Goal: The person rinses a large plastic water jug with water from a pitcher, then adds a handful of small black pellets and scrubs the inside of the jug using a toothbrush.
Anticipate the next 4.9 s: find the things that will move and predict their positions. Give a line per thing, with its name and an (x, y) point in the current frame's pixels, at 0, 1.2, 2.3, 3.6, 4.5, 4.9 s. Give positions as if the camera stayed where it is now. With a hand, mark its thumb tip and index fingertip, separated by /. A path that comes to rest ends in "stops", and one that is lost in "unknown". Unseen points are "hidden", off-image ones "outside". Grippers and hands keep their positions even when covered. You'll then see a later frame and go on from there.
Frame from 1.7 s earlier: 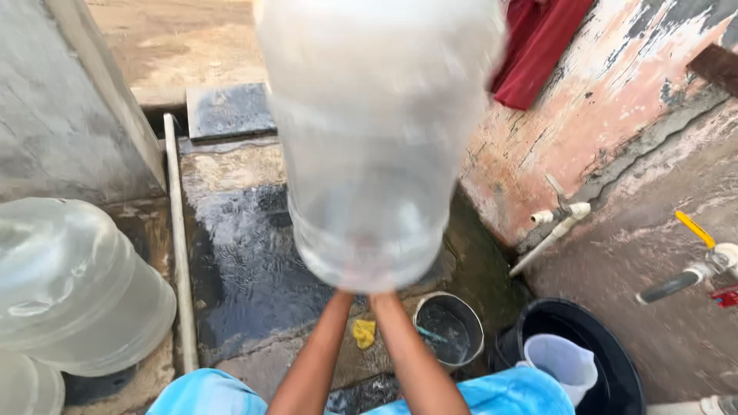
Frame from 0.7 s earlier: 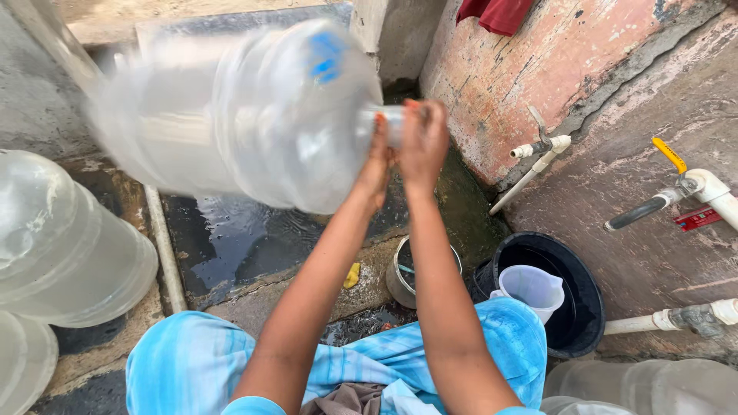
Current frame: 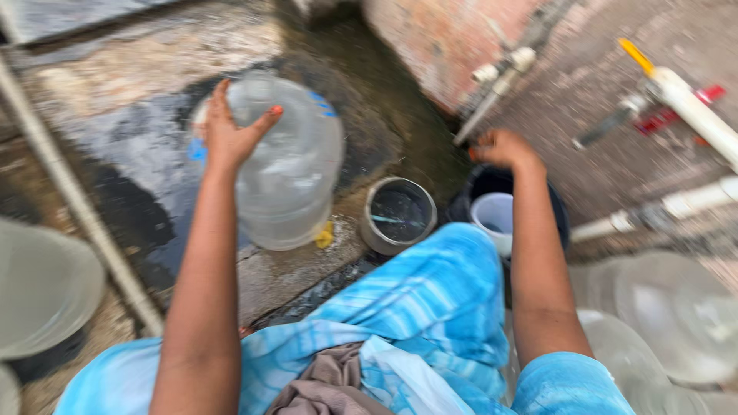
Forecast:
large clear plastic water jug with blue lettering: (274, 161) (280, 160) (263, 157) (291, 162) stops
white plastic pitcher: (494, 219) (531, 208) (512, 220) (303, 40) (263, 9) (316, 55)
left hand: (279, 115)/(226, 84) (224, 141)/(207, 112) (405, 199)/(409, 188) (253, 82)/(273, 78) (257, 93)/(261, 87) (267, 119)/(256, 99)
right hand: (470, 159)/(477, 150) (517, 222)/(522, 213) (492, 236)/(494, 235) (381, 99)/(402, 91) (345, 84)/(352, 73) (363, 101)/(383, 90)

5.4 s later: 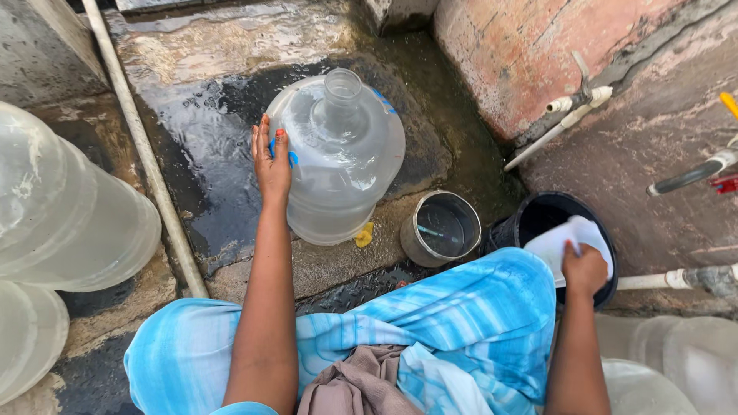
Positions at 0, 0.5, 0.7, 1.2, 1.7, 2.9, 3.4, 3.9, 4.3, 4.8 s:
large clear plastic water jug with blue lettering: (333, 158) (341, 160) (337, 158) (377, 119) (346, 109) (304, 83) (300, 101) (294, 151) (281, 62) (302, 158)
white plastic pitcher: (567, 249) (566, 267) stops
left hand: (283, 133)/(267, 117) (280, 148)/(268, 128) (260, 165)/(260, 156) (268, 190)/(287, 197) (247, 198)/(259, 184) (198, 91)/(125, 42) (144, 87)/(143, 88) (183, 109)/(141, 124) outside/(53, 55) (136, 90)/(157, 125)
right hand: (565, 238)/(577, 247) (462, 166)/(471, 143) (312, 99)/(350, 70) outside outside (472, 123)/(454, 122) (465, 119)/(445, 130) (436, 137)/(419, 158) (475, 113)/(454, 113) (437, 142)/(424, 165)

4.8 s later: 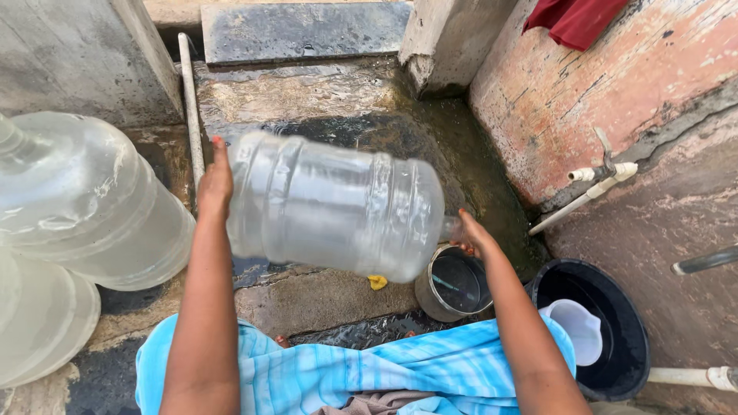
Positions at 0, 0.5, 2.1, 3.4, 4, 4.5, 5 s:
large clear plastic water jug with blue lettering: (334, 207) (326, 135) (438, 133) (551, 81) (483, 76) (442, 38) (346, 45)
left hand: (213, 138)/(220, 166) (121, 137)/(181, 138) (504, 161)/(511, 33) (451, 212)/(443, 189) (415, 207)/(416, 192) (342, 150)/(360, 147) (323, 171)/(338, 161)
right hand: (461, 208)/(447, 228) (493, 192)/(483, 190) (387, 211)/(370, 200) (446, 193)/(427, 181) (396, 236)/(399, 213) (371, 160)/(381, 135) (329, 174)/(336, 164)

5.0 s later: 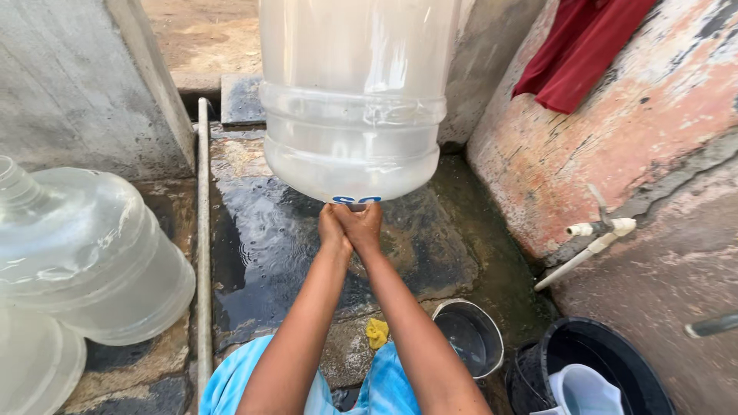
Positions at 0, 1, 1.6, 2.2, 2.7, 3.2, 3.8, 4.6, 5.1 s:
large clear plastic water jug with blue lettering: (354, 86) (462, 95) (401, 99) (418, 111) (388, 109) (385, 100) (349, 91) (331, 89) (473, 103)
left hand: (331, 202)/(345, 192) (331, 197)/(353, 195) (339, 189)/(359, 183) (347, 187)/(365, 180) (341, 198)/(356, 192) (339, 195)/(351, 189) (331, 199)/(348, 197) (195, 168)/(246, 152) (283, 151)/(304, 116)
right hand: (336, 205)/(343, 196) (345, 202)/(356, 188) (337, 206)/(348, 195) (338, 211)/(348, 201) (339, 206)/(349, 195) (363, 197)/(372, 186) (349, 208)/(360, 198) (381, 202)/(392, 194) (383, 199)/(395, 185)

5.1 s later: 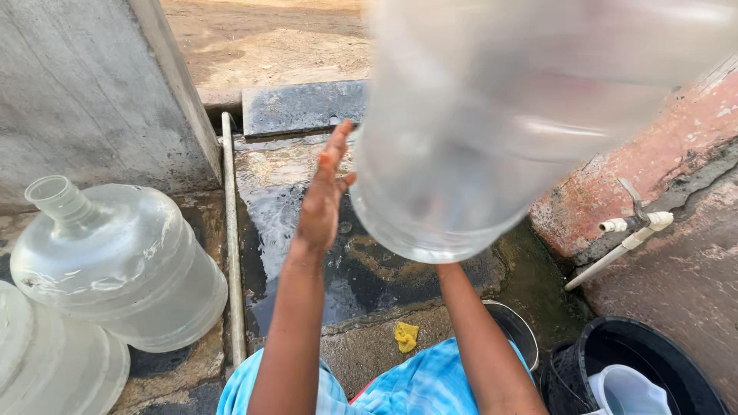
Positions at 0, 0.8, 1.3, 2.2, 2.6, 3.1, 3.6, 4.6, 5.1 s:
large clear plastic water jug with blue lettering: (496, 110) (360, 119) (352, 127) (380, 119) (374, 126) (388, 138) (425, 157) (429, 145) (415, 96)
left hand: (315, 159)/(332, 127) (270, 167)/(296, 133) (239, 167)/(259, 142) (272, 172)/(292, 145) (277, 167)/(303, 132) (257, 160)/(280, 135) (304, 162)/(309, 127) (269, 170)/(292, 129) (362, 203)/(384, 199)
right hand: (407, 205)/(418, 192) (394, 208)/(412, 190) (390, 218)/(410, 191) (394, 218)/(420, 188) (391, 216)/(417, 186) (379, 228)/(399, 192) (369, 224)/(388, 195) (384, 204)/(398, 183) (392, 179)/(403, 163)

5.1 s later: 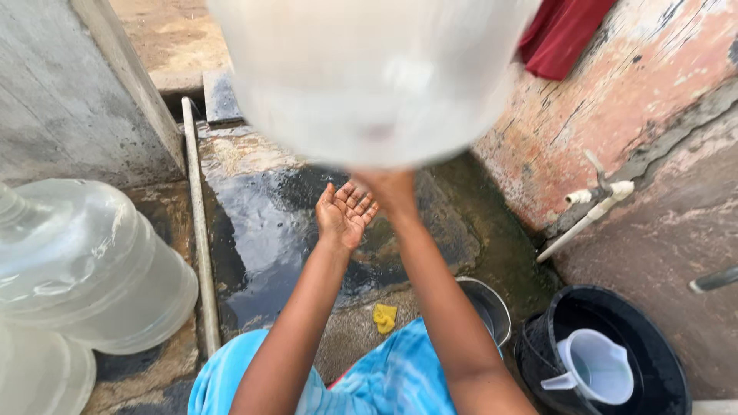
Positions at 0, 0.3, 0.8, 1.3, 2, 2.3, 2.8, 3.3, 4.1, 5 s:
large clear plastic water jug with blue lettering: (371, 69) (344, 87) (367, 78) (379, 94) (387, 72) (367, 69) (284, 108) (382, 92) (355, 67) (265, 111)
left hand: (331, 188)/(353, 182) (325, 191)/(342, 182) (332, 189)/(346, 184) (328, 189)/(354, 178) (340, 181)/(357, 168) (333, 185)/(355, 175) (202, 157)/(224, 133) (321, 179)/(355, 182) (338, 190)/(354, 180) (184, 147)/(232, 127)
right hand: (355, 159)/(366, 142) (329, 186)/(338, 172) (337, 176)/(345, 171) (339, 174)/(359, 156) (342, 168)/(358, 149) (346, 170)/(360, 154) (360, 199)/(377, 165) (373, 168)/(387, 143) (340, 178)/(362, 151) (371, 202)/(397, 168)

